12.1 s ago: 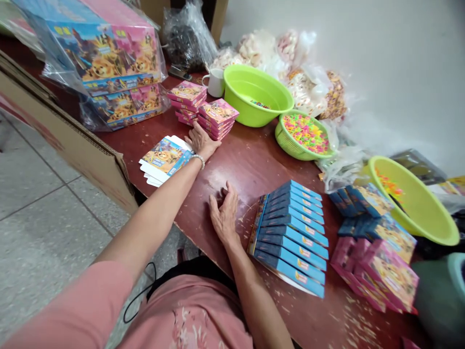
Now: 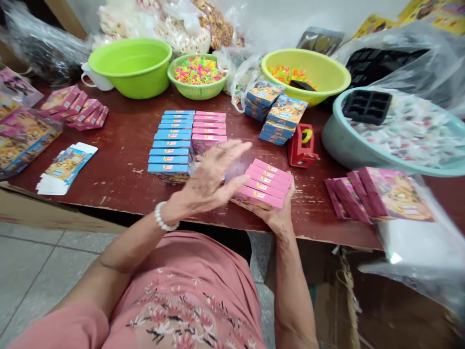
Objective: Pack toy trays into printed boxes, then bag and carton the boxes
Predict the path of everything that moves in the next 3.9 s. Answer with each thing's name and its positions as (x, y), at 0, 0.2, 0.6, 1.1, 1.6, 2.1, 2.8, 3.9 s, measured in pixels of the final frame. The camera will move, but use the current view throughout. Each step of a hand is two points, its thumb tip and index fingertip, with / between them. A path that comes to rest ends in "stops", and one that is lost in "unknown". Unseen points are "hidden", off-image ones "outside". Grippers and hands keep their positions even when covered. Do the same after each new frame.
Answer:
stack of pink printed boxes: (263, 185) (267, 180) (254, 154) (259, 151) (271, 158) (263, 181) (277, 165) (246, 162)
left hand: (244, 171)/(246, 143) (205, 143)/(198, 116) (205, 126)/(200, 111) (236, 186)/(248, 129) (247, 197)/(258, 133) (194, 177)/(199, 147) (227, 157)/(233, 111) (223, 152)/(234, 119)
right hand: (245, 208)/(280, 174) (253, 204)/(262, 190) (244, 175)/(245, 167) (247, 176)/(248, 175) (247, 191)/(258, 180) (244, 201)/(269, 177) (256, 188)/(267, 177) (228, 188)/(237, 178)

